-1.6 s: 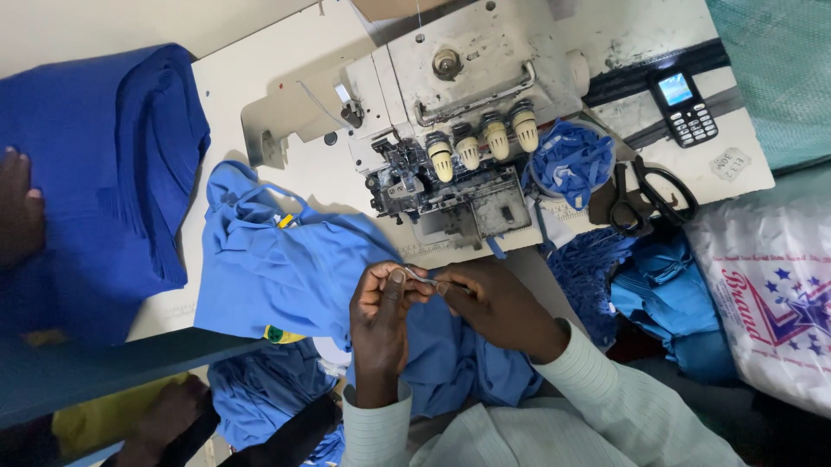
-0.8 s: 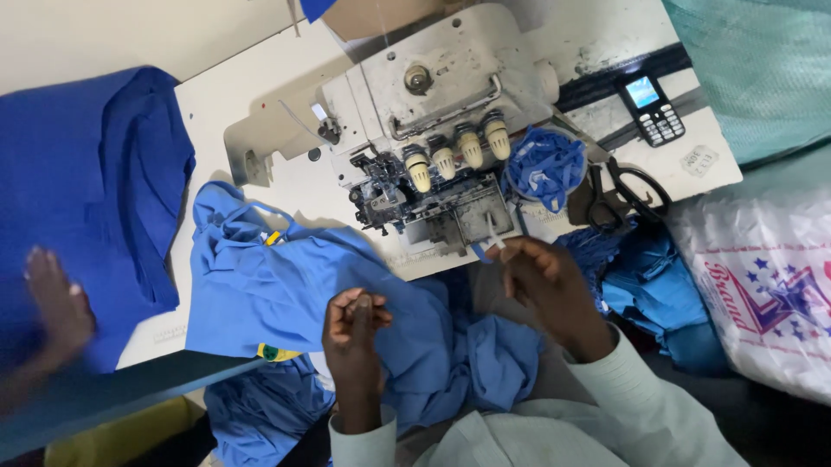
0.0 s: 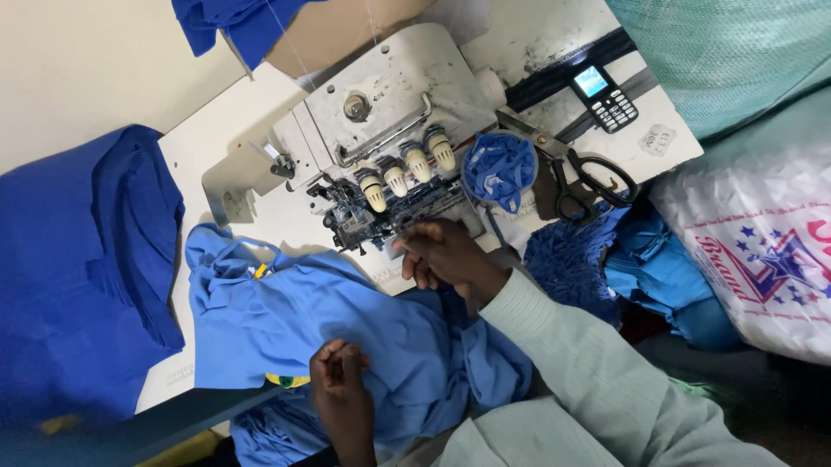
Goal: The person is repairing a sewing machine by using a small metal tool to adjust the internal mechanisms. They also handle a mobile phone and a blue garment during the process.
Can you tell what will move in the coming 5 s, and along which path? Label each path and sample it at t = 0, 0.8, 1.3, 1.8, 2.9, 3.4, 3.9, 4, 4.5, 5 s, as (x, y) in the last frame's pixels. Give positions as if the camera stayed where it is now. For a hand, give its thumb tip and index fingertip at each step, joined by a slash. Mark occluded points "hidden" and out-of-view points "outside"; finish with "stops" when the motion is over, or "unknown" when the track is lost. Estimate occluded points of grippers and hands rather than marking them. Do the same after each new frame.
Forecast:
left hand: (347, 349)/(339, 343) (342, 363)/(334, 359) (344, 364)/(337, 360) (346, 364)/(339, 359) (349, 360)/(342, 355) stops

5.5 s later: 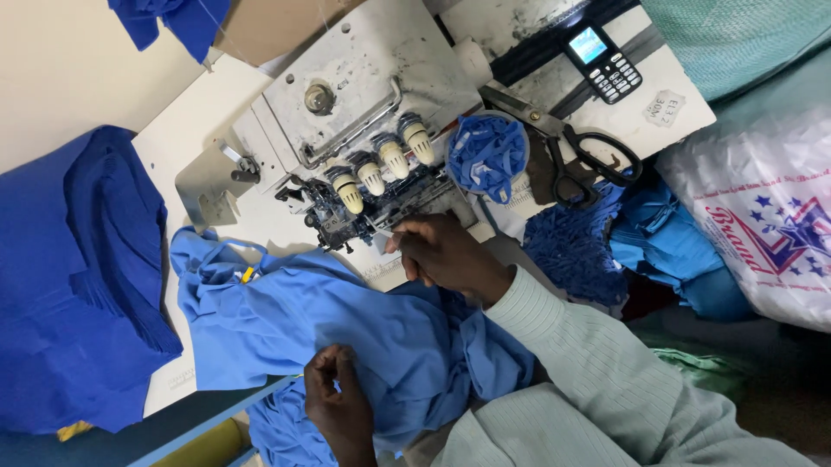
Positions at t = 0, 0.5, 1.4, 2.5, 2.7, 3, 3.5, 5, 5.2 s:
metal tweezers: (393, 239) (395, 250) (396, 264) (402, 265) (399, 270) (396, 268) (400, 271) stops
white sewing machine handwheel: (473, 62) (473, 62) (474, 62) (455, 53) (468, 65) (467, 63) (459, 55) stops
left hand: (341, 354)/(339, 351) (382, 274)/(385, 255) (378, 252)/(389, 253) (387, 254)/(393, 251) stops
right hand: (394, 238)/(389, 258) (398, 252)/(398, 273) (479, 36)/(468, 24) (455, 35)/(457, 49) (463, 28)/(464, 48) (463, 35)/(467, 47) (463, 19)/(473, 57) (460, 59)/(472, 67) (490, 94)/(466, 51)

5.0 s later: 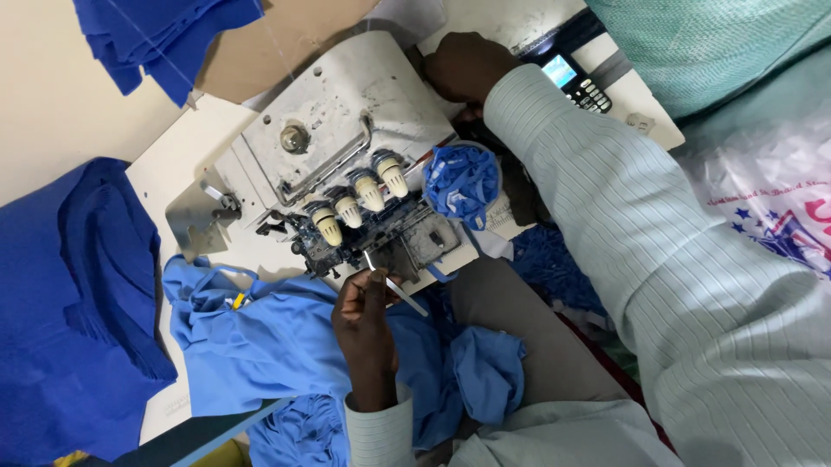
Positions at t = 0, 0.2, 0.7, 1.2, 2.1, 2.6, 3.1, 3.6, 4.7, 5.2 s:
metal tweezers: (393, 285) (388, 288) (374, 304) (373, 311) (346, 312) (342, 313) (364, 316) (374, 312) stops
white sewing machine handwheel: (431, 80) (435, 81) (449, 91) stops
left hand: (375, 274)/(383, 273) (371, 278)/(380, 277) (359, 289)/(372, 294) (359, 296)/(373, 303) (364, 298)/(363, 283) (354, 295)/(369, 310) (361, 322)/(369, 300) (375, 322)/(382, 309) stops
right hand: (438, 83)/(451, 89) (469, 114)/(445, 74) (439, 200)/(438, 206) (359, 274)/(355, 275) (383, 289)/(384, 292) (396, 304)/(395, 308) (395, 286)/(398, 290) (388, 292)/(390, 292) stops

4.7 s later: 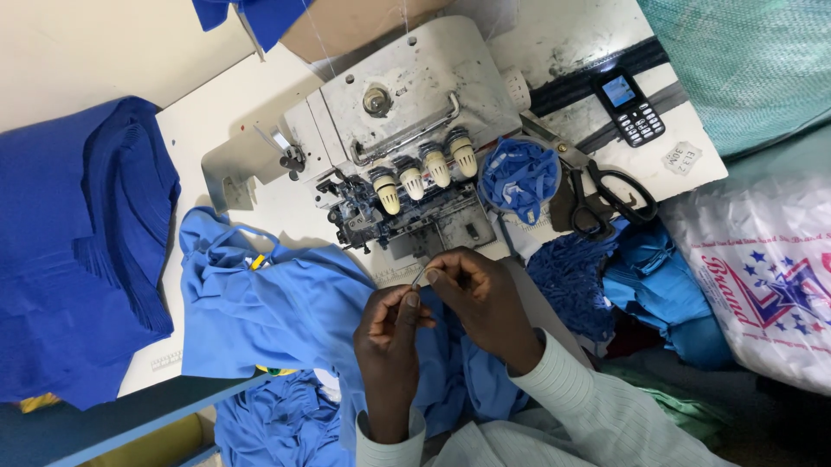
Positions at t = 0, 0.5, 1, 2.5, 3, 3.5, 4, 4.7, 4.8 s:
metal tweezers: (410, 289) (412, 288) (401, 280) (407, 251) (402, 252) (406, 249) stops
left hand: (412, 298)/(415, 289) (413, 298)/(417, 289) (400, 285)/(407, 287) (365, 288)/(364, 276) (348, 301)/(345, 294) (351, 300)/(350, 293) stops
right hand: (430, 274)/(428, 275) (430, 275)/(427, 274) (442, 266)/(438, 247) (400, 232)/(397, 246) (396, 229)/(392, 242) (399, 227)/(394, 241) stops

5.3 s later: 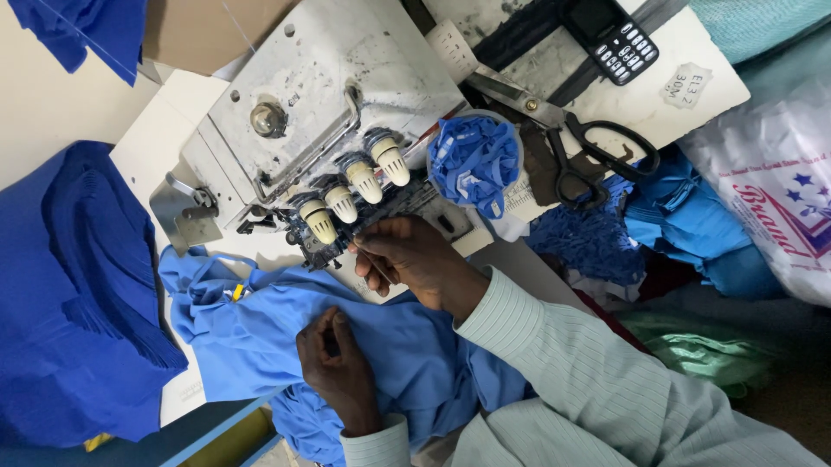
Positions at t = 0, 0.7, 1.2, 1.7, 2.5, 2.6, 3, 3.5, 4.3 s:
metal tweezers: (370, 258) (369, 255) (372, 251) (371, 248) (371, 246) (373, 247) (393, 271) (380, 251) (382, 245)
left hand: (335, 318)/(334, 310) (336, 318)/(334, 310) (336, 319)/(334, 310) (336, 320)/(335, 312) (337, 320)/(336, 311) (337, 319)/(336, 311) (335, 322)/(334, 312) (297, 310)/(295, 300) (300, 307)/(297, 298)
right hand: (354, 236)/(353, 250) (354, 233)/(351, 249) (357, 230)/(351, 247) (358, 229)/(349, 245) (358, 231)/(349, 241) (358, 232)/(352, 242) (375, 247)/(370, 260) (366, 237)/(360, 250) (366, 231)/(361, 240)

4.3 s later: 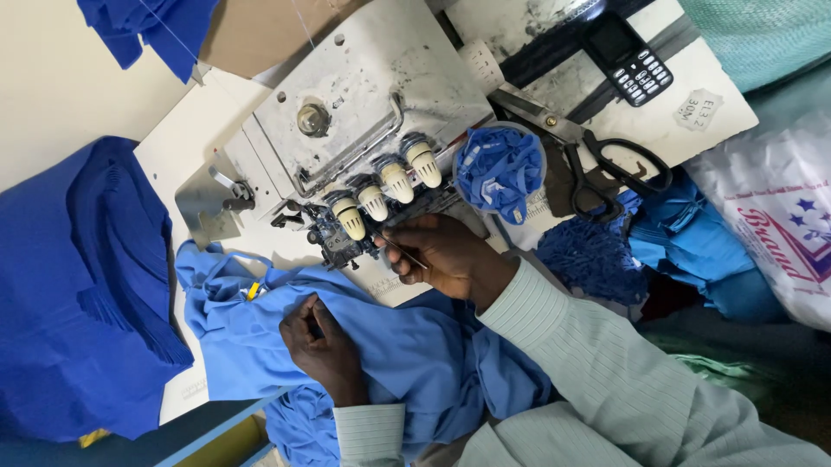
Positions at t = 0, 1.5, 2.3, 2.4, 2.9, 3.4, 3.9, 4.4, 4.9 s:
metal tweezers: (400, 249) (399, 252) (399, 250) (399, 250) (401, 251) (400, 250) (404, 256) (395, 301) (383, 311)
left hand: (313, 307)/(311, 298) (314, 306)/(312, 299) (314, 307)/(313, 298) (313, 306)/(312, 298) (313, 308)/(312, 298) (313, 306)/(313, 298) (313, 307)/(310, 298) (330, 299)/(332, 283) (346, 293)/(352, 290)
right hand: (385, 234)/(380, 244) (380, 233)/(377, 243) (383, 232)/(377, 243) (384, 233)/(377, 244) (388, 233)/(380, 245) (389, 234)/(381, 245) (389, 239)/(383, 248) (389, 299)/(391, 312) (386, 315)/(388, 330)

